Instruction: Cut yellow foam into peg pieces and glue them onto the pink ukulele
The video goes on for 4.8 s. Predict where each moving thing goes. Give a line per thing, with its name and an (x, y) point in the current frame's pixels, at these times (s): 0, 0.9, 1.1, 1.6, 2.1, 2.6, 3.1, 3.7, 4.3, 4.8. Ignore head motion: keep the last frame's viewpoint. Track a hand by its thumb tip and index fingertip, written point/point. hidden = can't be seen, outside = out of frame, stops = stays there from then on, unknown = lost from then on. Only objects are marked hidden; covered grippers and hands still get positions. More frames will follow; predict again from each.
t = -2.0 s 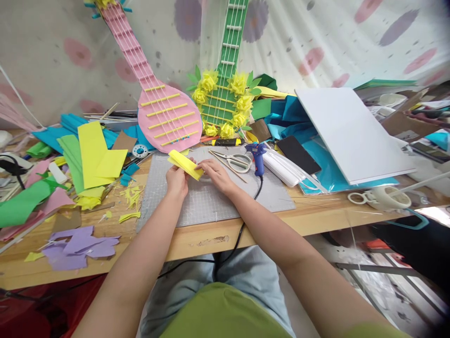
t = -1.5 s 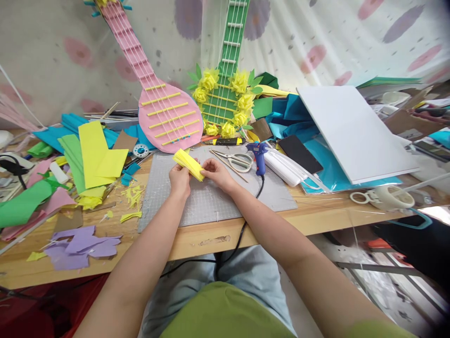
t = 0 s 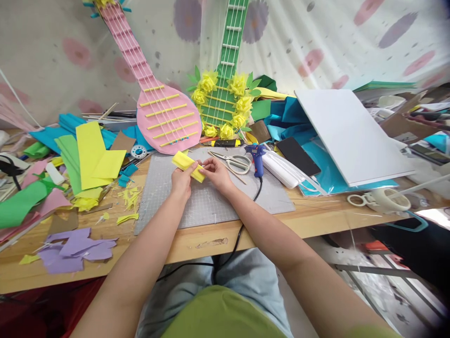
folded yellow foam strip: (188, 166) (191, 168) (189, 169) (189, 167) (186, 168) (188, 159) (168, 154) (163, 156) stops
white-handled scissors: (233, 162) (233, 162) (233, 162) (233, 162) (233, 162) (233, 162) (229, 160) (214, 160) (205, 174) (205, 174)
left hand: (200, 163)/(196, 161) (194, 160)/(193, 160) (185, 157)/(184, 157) (195, 159)/(194, 160) (182, 157)/(182, 156) (191, 161)/(191, 162) (168, 159)/(169, 156) (161, 159)/(163, 155) stops
right hand: (198, 170)/(204, 166) (199, 169)/(202, 171) (197, 171)/(200, 172) (198, 169)/(201, 171) (195, 171)/(198, 174) (204, 163)/(204, 166) (237, 164)/(234, 159) (211, 161)/(214, 158) (211, 160)/(199, 187) (209, 162)/(198, 188)

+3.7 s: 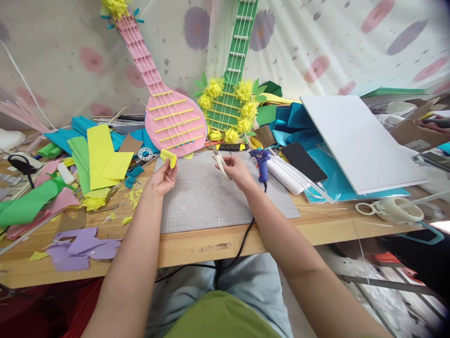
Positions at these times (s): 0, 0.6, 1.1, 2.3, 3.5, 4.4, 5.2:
folded yellow foam strip: (169, 158) (168, 159) (169, 160) (169, 160) (170, 158) (179, 159) (177, 159)
white-handled scissors: (219, 163) (211, 177) stops
left hand: (167, 161)/(169, 157) (169, 162)/(169, 160) (170, 162)/(170, 159) (169, 162)/(170, 160) (172, 161)/(174, 159) (181, 162)/(182, 160) (180, 162)/(181, 160)
right hand: (216, 164)/(219, 161) (216, 163)/(203, 190) (214, 166)/(202, 191) (213, 167)/(204, 191) (213, 169)/(204, 191) (216, 161)/(205, 185) (213, 163)/(207, 185)

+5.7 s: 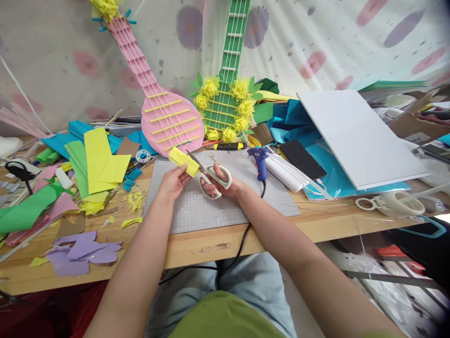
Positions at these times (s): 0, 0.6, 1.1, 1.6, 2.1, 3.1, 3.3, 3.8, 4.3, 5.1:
folded yellow foam strip: (184, 161) (189, 165) (189, 164) (191, 166) (192, 166) (201, 173) (202, 169) (198, 165) (186, 162) (185, 167)
white-handled scissors: (207, 174) (208, 175) (207, 174) (207, 173) (219, 162) (237, 168) (237, 168) (237, 168) (229, 162) (202, 175)
left hand: (186, 166)/(189, 163) (190, 168)/(193, 167) (192, 168)/(194, 167) (197, 169)/(197, 170) (196, 170)/(196, 170) (205, 176)/(203, 176) (205, 172)/(203, 172) (201, 170)/(197, 171) (186, 166)/(187, 164) (184, 171)/(187, 168)
right hand: (214, 160)/(203, 184) (212, 161)/(202, 185) (212, 160)/(203, 183) (212, 161)/(203, 181) (216, 158)/(214, 170) (203, 173)/(210, 164) (203, 170)/(212, 163) (214, 163)/(219, 160) (231, 164)/(234, 160) (198, 175)/(208, 186)

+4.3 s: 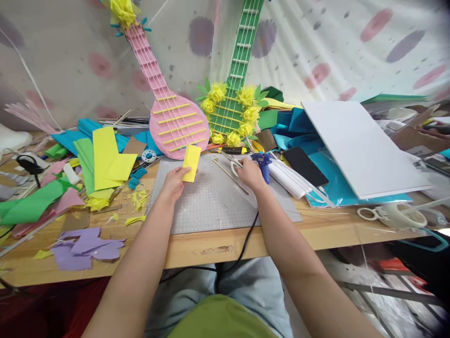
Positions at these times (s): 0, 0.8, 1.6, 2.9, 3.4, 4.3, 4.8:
folded yellow foam strip: (191, 163) (190, 168) (191, 170) (192, 174) (192, 175) (172, 168) (172, 169)
white-handled scissors: (234, 165) (209, 176) (210, 177) (213, 181) (212, 180) (230, 167) (233, 169)
left hand: (192, 167)/(192, 166) (189, 172)/(192, 169) (189, 173)/(193, 170) (191, 180)/(195, 178) (191, 181)/(195, 178) (173, 163)/(172, 162) (174, 164)/(173, 163)
right hand: (235, 167)/(238, 164) (203, 176)/(212, 188) (204, 179)/(216, 186) (205, 183)/(218, 190) (204, 181)/(216, 191) (233, 171)/(238, 165) (198, 166)/(203, 157)

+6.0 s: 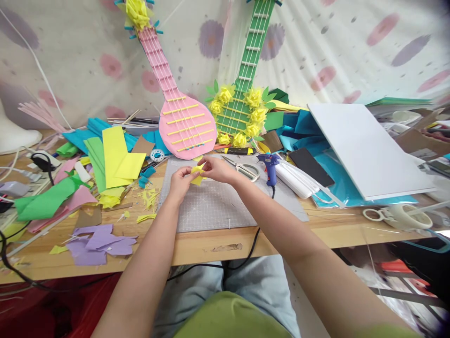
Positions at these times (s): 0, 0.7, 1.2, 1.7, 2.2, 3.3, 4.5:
folded yellow foam strip: (196, 172) (196, 167) (198, 165) (198, 164) (180, 162) (187, 163) (190, 163)
white-handled scissors: (243, 169) (243, 169) (243, 169) (243, 169) (243, 169) (231, 160) (214, 179)
small yellow foam piece: (198, 179) hidden hidden hidden (206, 172) stops
left hand: (200, 172)/(196, 173) (199, 168)/(198, 167) (201, 167)/(200, 167) (203, 169)/(201, 167) (182, 164)/(179, 163) (188, 165)/(188, 165) (192, 164)/(191, 164)
right hand: (200, 175)/(198, 168) (199, 172)/(203, 170) (203, 168)/(208, 167) (203, 168)/(209, 169) (209, 169)/(213, 164) (227, 167)/(229, 162) (206, 186)/(214, 185)

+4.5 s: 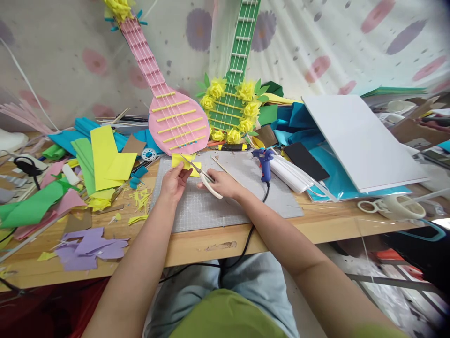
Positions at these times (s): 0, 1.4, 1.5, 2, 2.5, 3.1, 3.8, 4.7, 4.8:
folded yellow foam strip: (181, 161) (187, 165) (187, 165) (188, 166) (189, 167) (192, 169) (190, 165) (191, 169) (193, 168)
white-handled scissors: (203, 177) (216, 180) (216, 180) (219, 181) (220, 181) (223, 182) (221, 166) (208, 166) (215, 160)
left hand: (183, 163)/(182, 162) (191, 168)/(190, 166) (192, 169)/(191, 166) (193, 170)/(192, 168) (193, 172)/(193, 170) (196, 175)/(195, 174) (194, 170)/(193, 168) (195, 173)/(196, 164) (195, 175)/(198, 163)
right hand: (198, 185)/(207, 183) (211, 189)/(219, 186) (212, 189)/(220, 186) (214, 190)/(223, 188) (216, 191)/(224, 189) (220, 193)/(229, 190) (214, 178)/(220, 177) (197, 170)/(200, 169) (200, 167)/(207, 163)

